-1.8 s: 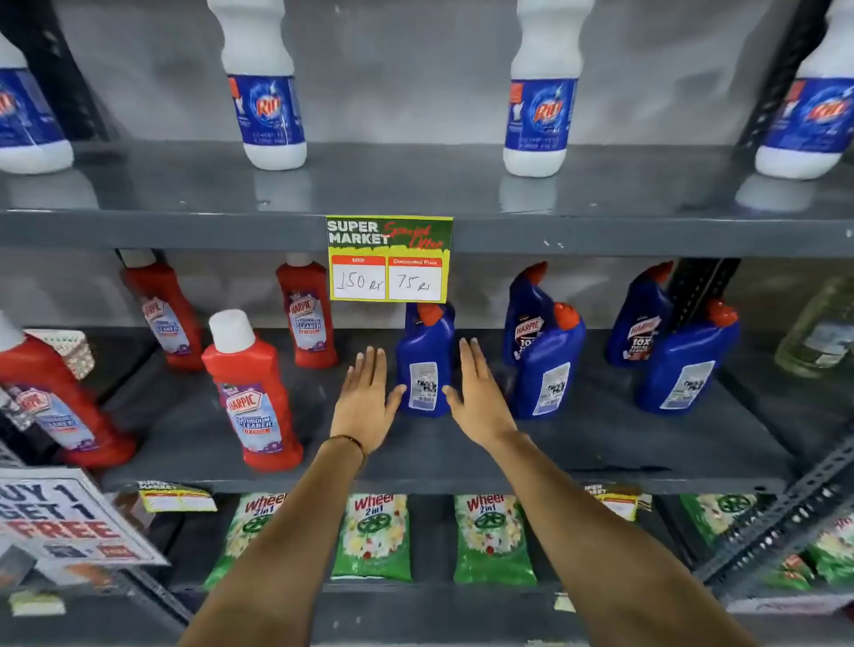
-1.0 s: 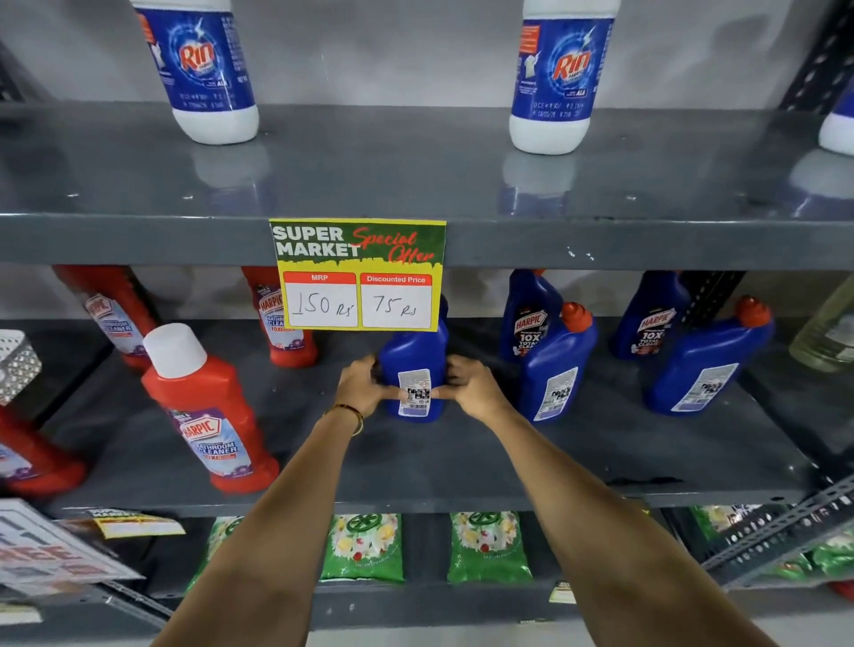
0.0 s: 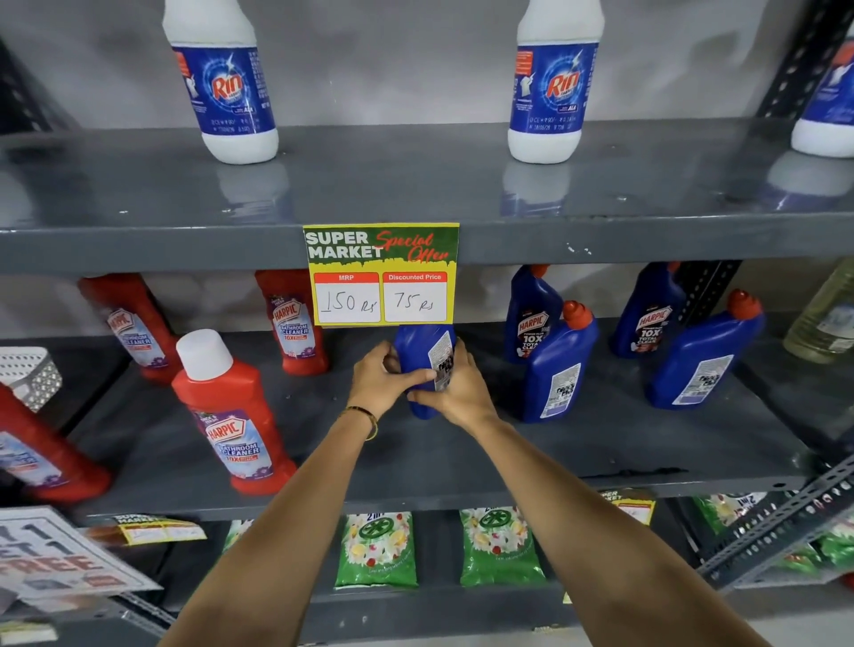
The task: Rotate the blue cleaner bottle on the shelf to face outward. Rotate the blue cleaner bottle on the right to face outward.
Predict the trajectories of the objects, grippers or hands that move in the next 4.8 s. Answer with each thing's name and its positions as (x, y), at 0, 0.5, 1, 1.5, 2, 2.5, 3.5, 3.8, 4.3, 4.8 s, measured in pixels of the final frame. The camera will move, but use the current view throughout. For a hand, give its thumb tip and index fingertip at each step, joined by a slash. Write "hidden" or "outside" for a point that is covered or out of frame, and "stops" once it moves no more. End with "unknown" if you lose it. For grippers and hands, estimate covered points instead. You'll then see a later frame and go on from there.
blue Harpic cleaner bottle: (424, 360) (423, 369) stops
blue Harpic cleaner bottle: (559, 365) (559, 365) (559, 365) (559, 365) (559, 365) (559, 365) (559, 356) (576, 338) (593, 346) (563, 350)
left hand: (435, 374)/(409, 360) (406, 365)/(421, 371) (409, 369)/(427, 374) (425, 392)/(408, 386) (429, 405)/(405, 406) (462, 422)/(449, 435) (573, 398)/(540, 380) (579, 374)/(553, 369) (571, 381)/(574, 371) (580, 392)/(547, 371)
right hand: (402, 399)/(445, 344) (415, 399)/(429, 349) (428, 404)/(412, 364) (440, 402)/(432, 362) (451, 406)/(447, 370) (524, 424)/(530, 402) (578, 379)/(574, 352) (558, 368)/(561, 339) (602, 357)/(578, 340) (595, 356)/(578, 334)

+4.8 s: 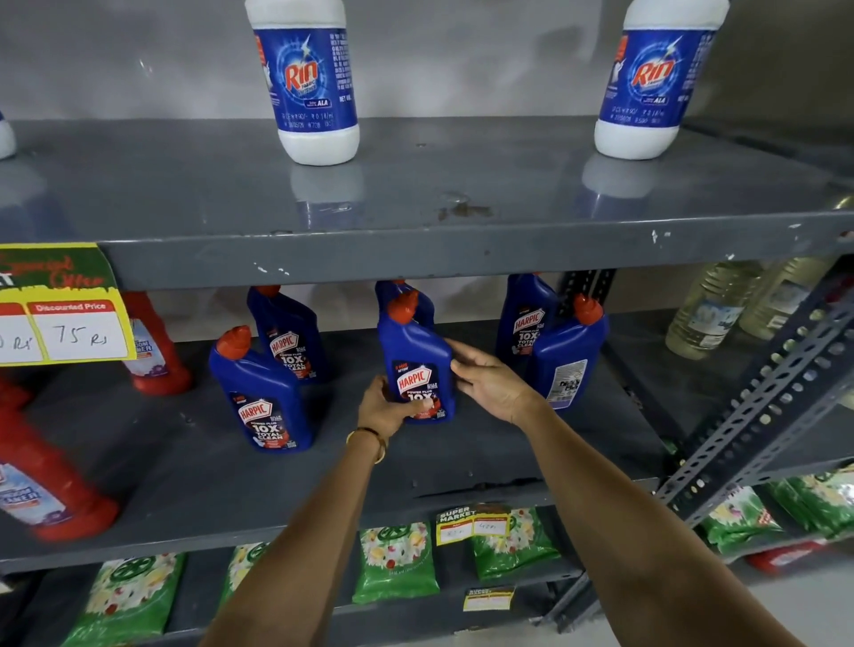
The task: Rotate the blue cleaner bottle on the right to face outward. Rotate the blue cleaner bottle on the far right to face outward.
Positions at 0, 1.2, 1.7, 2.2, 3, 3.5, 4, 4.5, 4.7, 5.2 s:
blue Harpic cleaner bottle: (567, 356) (567, 356) (562, 356) (569, 346) (581, 346) (553, 354) (552, 357) (553, 364) (560, 378) (578, 408)
left hand: (435, 404)/(407, 382) (515, 425)/(478, 411) (564, 400)/(537, 364) (577, 386)/(547, 376) (573, 379)/(560, 356) (568, 394)/(532, 375) (555, 400)/(533, 388) (550, 412)/(533, 404) (558, 429)/(537, 421) (572, 464)/(547, 445)
right hand: (448, 365)/(437, 342) (578, 403)/(593, 392) (572, 386)/(573, 367) (556, 370)/(562, 341) (597, 341)/(566, 336) (586, 350)/(573, 333) (578, 390)/(567, 376) (571, 409)/(567, 390) (578, 425)/(575, 406) (595, 456)/(594, 435)

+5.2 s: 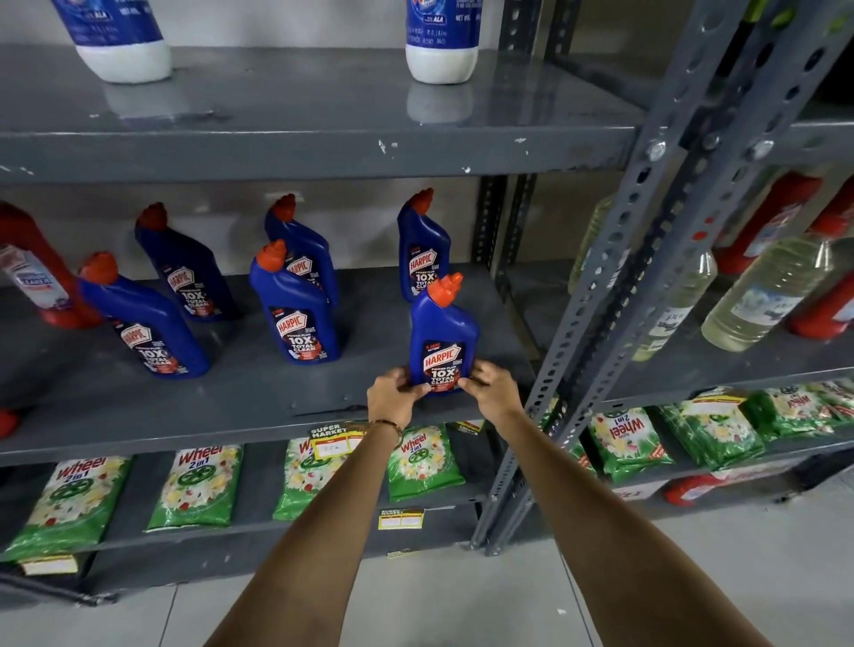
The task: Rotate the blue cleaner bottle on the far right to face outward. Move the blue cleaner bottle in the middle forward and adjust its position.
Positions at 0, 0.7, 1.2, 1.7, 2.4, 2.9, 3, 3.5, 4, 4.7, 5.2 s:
blue Harpic cleaner bottle: (294, 307) (294, 307) (294, 307) (294, 307) (296, 315) (287, 344) (285, 346) (284, 352) (283, 354) (276, 354) (276, 354)
left hand: (431, 387)/(416, 372) (433, 391)/(416, 377) (317, 394)/(306, 375) (263, 364)/(253, 352) (280, 360)/(275, 348) (271, 390)/(264, 379) (269, 394)/(263, 383) (267, 401)/(261, 388) (180, 410)/(179, 403) (109, 388)/(112, 385) (142, 357)/(145, 346)
right hand: (458, 382)/(466, 366) (459, 387)/(470, 369) (428, 404)/(440, 407) (316, 360)/(348, 346) (315, 352)/(336, 336) (308, 384)/(323, 372) (308, 387)/(322, 375) (308, 395)/(322, 382) (292, 415)/(324, 404) (175, 386)/(206, 372) (177, 362)/(200, 347)

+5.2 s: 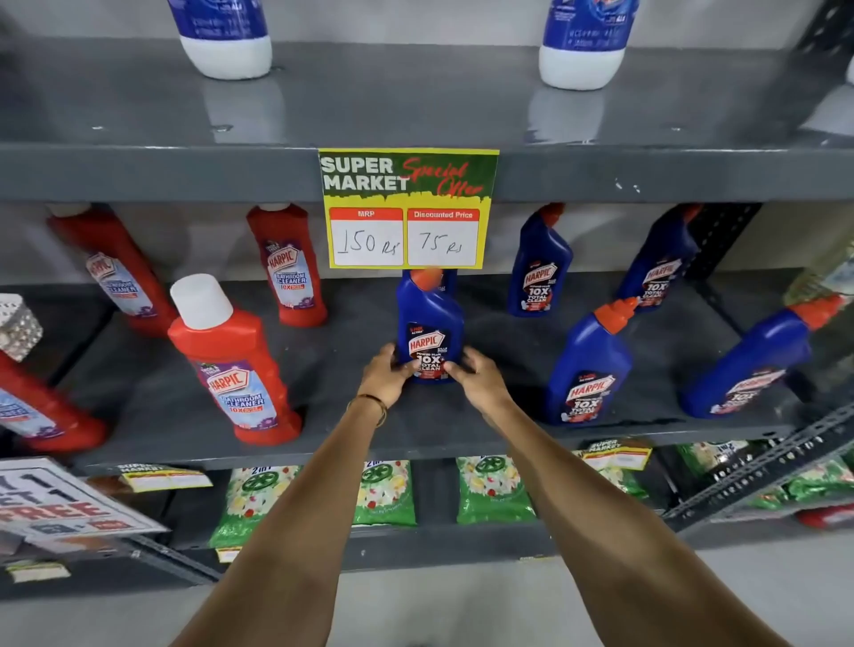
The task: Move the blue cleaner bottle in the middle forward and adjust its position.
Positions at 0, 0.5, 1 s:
blue Harpic cleaner bottle: (430, 328) (433, 357) (436, 370)
left hand: (420, 362)/(407, 349) (420, 398)/(406, 382) (422, 414)/(406, 397)
right hand: (442, 367)/(449, 352) (450, 396)/(451, 384) (453, 409)/(453, 399)

